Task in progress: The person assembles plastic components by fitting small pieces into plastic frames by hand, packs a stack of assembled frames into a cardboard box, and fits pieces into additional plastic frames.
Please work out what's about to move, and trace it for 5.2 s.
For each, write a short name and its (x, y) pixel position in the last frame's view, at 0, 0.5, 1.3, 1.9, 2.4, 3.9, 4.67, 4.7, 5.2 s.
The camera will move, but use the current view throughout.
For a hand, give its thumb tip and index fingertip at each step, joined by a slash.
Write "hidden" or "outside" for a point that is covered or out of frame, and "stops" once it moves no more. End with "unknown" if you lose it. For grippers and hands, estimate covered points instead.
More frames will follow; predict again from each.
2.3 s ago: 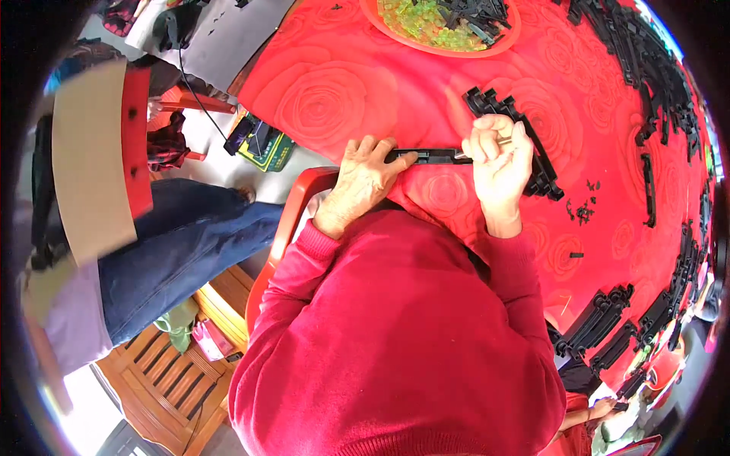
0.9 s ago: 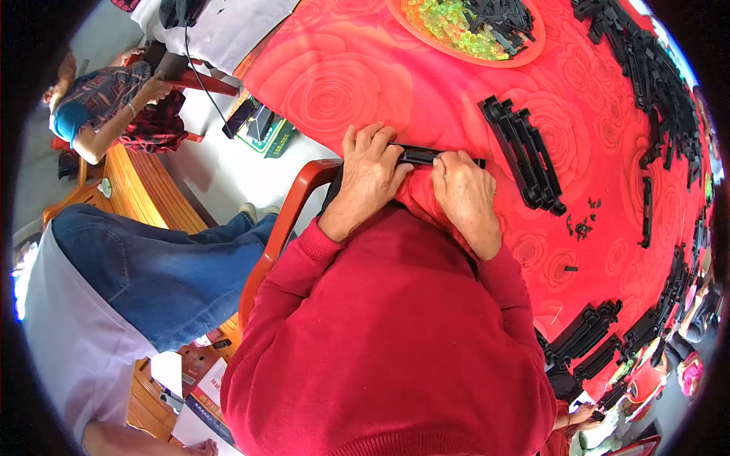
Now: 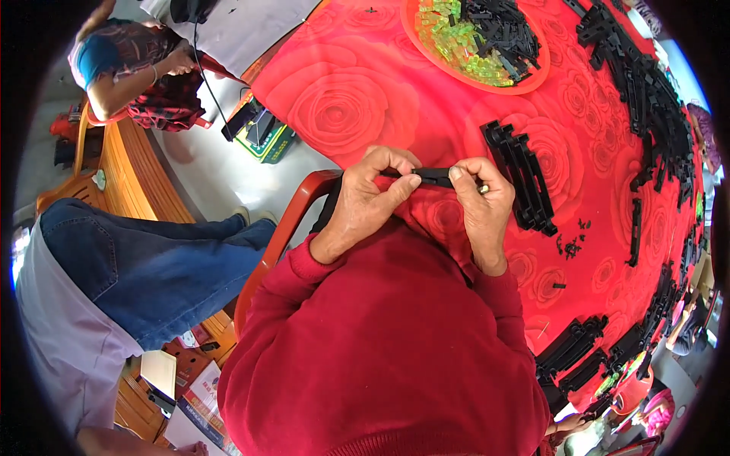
long black plastic frame: (429, 177) (434, 176) (427, 178) (416, 156) (414, 158) (417, 161) (418, 161) (418, 162) (411, 160)
small flat black plastic strip: (435, 173) (438, 167) (469, 178) (470, 175) (446, 160) (423, 159) stops
thin metal pin tool: (484, 188) (490, 181) (507, 200) (507, 198) (486, 173) hidden hidden hidden (439, 162)
left hand: (416, 182)/(408, 177) (415, 164)/(416, 166) (422, 196)/(434, 179) (407, 172)/(422, 156) (373, 178)/(365, 149) (388, 181)/(407, 161) stops
right hand: (452, 166)/(455, 174) (456, 164)/(456, 170) (486, 180)/(484, 185) (486, 177)/(486, 185) (460, 158)/(461, 164) (434, 156)/(443, 163) (425, 159)/(436, 167) (425, 159)/(435, 166) (496, 140)/(477, 123)

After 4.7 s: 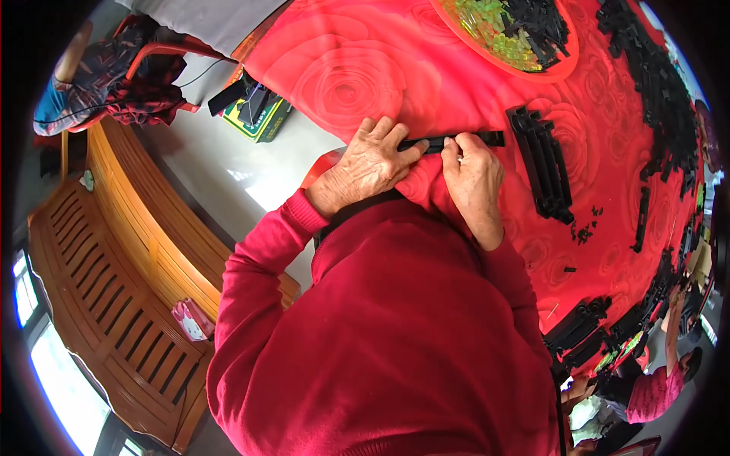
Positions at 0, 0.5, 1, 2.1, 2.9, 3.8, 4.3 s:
thin metal pin tool: hidden (471, 153) (432, 142) (447, 139) hidden hidden (464, 140)
left hand: (402, 167)/(424, 144) (406, 167)/(424, 145) (410, 169)/(425, 148) (414, 164)/(418, 149) (412, 161)/(428, 141) (417, 156)/(446, 138) (414, 158)/(448, 139)
right hand: (447, 143)/(457, 150) (533, 135)/(516, 115) (474, 118)/(458, 106) (517, 117)/(499, 102) (479, 146)/(466, 136) (470, 150)/(459, 142) (516, 115)/(502, 105)

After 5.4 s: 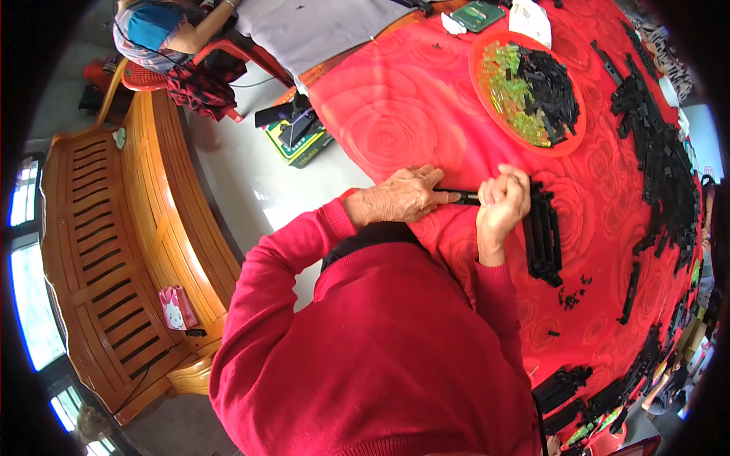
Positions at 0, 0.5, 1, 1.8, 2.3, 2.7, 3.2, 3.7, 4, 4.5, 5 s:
long black plastic frame: (459, 196) (357, 48) (346, 42) stops
long black plastic frame: (530, 231) (530, 231) (530, 231) (515, 216) (458, 173) (450, 159) stops
left hand: (432, 208)/(455, 196) (342, 72)/(346, 58) (330, 57)/(332, 43) (446, 206)/(460, 185) (423, 188)/(422, 163) (426, 178)/(422, 157) stops
right hand: (513, 177)/(508, 169) (540, 219)/(533, 214) (532, 243)/(532, 238) (518, 238)/(519, 231) (483, 192)/(484, 178) (546, 167)/(549, 157) (510, 101)/(511, 99) (509, 96)/(509, 102) (506, 98)/(508, 97) (502, 85)/(504, 87) (499, 78)/(508, 81)

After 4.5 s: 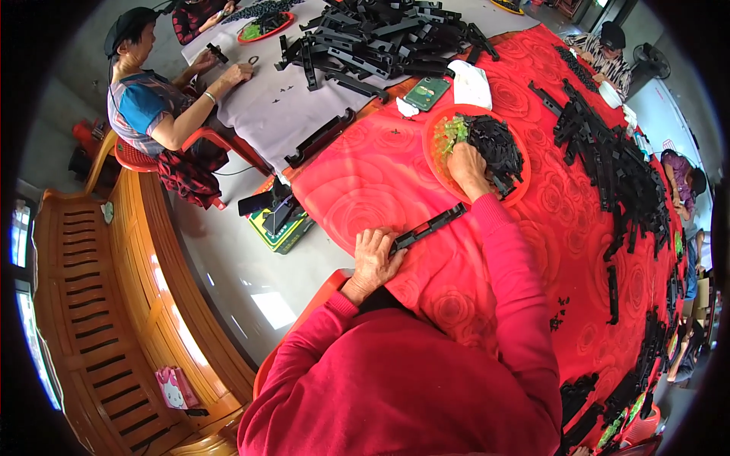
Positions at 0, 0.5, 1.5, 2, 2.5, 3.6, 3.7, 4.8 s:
long black plastic frame: (420, 231) (421, 234) (417, 244) (418, 245) (418, 244) (420, 256) stops
thin metal pin tool: hidden hidden (443, 244) (431, 248) (439, 261) hidden hidden hidden
left hand: (402, 250)/(395, 233) (403, 252)/(396, 235) (396, 263)/(396, 240) (405, 263)/(413, 246) (404, 261)/(410, 244) (414, 275)/(409, 254) (414, 275)/(410, 254) (407, 268)/(412, 251)
right hand: (454, 155)/(456, 156) (451, 150)/(459, 150) (430, 243)/(436, 242) (424, 242)/(434, 245) (431, 254)/(432, 241) (429, 252)/(432, 253) (429, 252)/(431, 252) (424, 247)/(429, 248)

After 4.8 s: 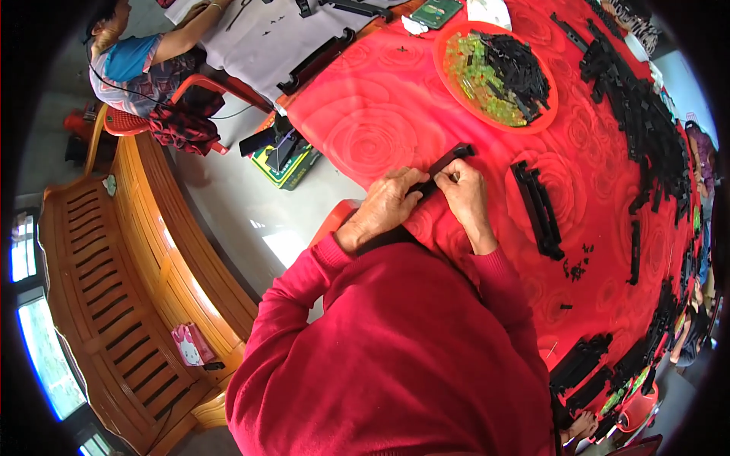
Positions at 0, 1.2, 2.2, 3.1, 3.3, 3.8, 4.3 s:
thin metal pin tool: hidden (438, 172) (431, 172) (443, 173) (445, 173) (495, 205) (523, 209)
left hand: (419, 197)/(425, 179) (420, 205)/(434, 183) (417, 207)/(427, 183) (415, 200)/(425, 177) (414, 197)/(423, 177) (405, 198)/(405, 170) (411, 192)/(416, 175)
right hand: (438, 175)/(444, 176) (476, 147)/(462, 136) (465, 145)/(450, 141) (447, 146)/(432, 145) (483, 141)/(468, 138) (531, 179)/(526, 171) (536, 172)/(534, 169)

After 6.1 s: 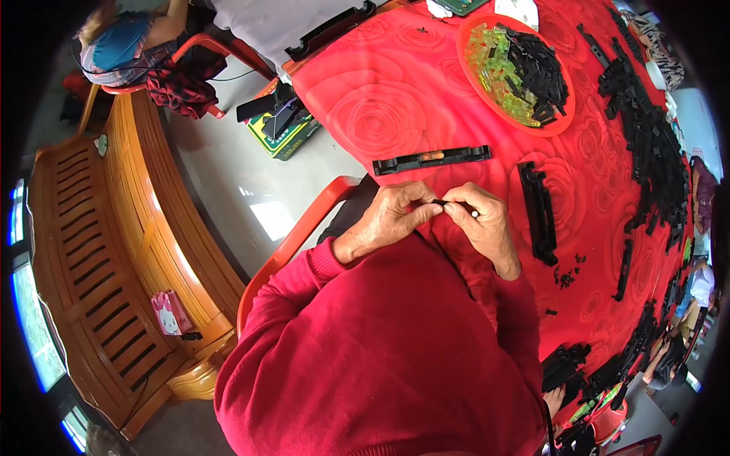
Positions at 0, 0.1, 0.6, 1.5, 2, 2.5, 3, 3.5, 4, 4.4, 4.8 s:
small flat black plastic strip: (441, 203) (442, 202) (443, 210) (435, 159) (434, 160) (434, 158) (435, 159) (429, 158) (430, 158) stops
thin metal pin tool: (474, 213) (477, 211) (471, 246) hidden hidden hidden hidden hidden (457, 166) (455, 171) (454, 175)
left hand: (438, 211)/(433, 204) (436, 210)/(431, 205) (418, 216)/(433, 207) (397, 180)/(404, 166) (403, 178)/(421, 160) (407, 179)/(424, 161) (403, 178)/(421, 160) (397, 181)/(402, 160) (402, 181)/(420, 160) stops
right hand: (447, 205)/(448, 200) (449, 204)/(450, 201) (451, 204)/(454, 214) (445, 152)/(450, 159) (444, 154)/(449, 162) (444, 151)/(450, 163) (446, 151)/(451, 165) (440, 149)/(451, 163) (441, 151)/(450, 165) (440, 157)/(447, 164) (441, 163)/(448, 169)

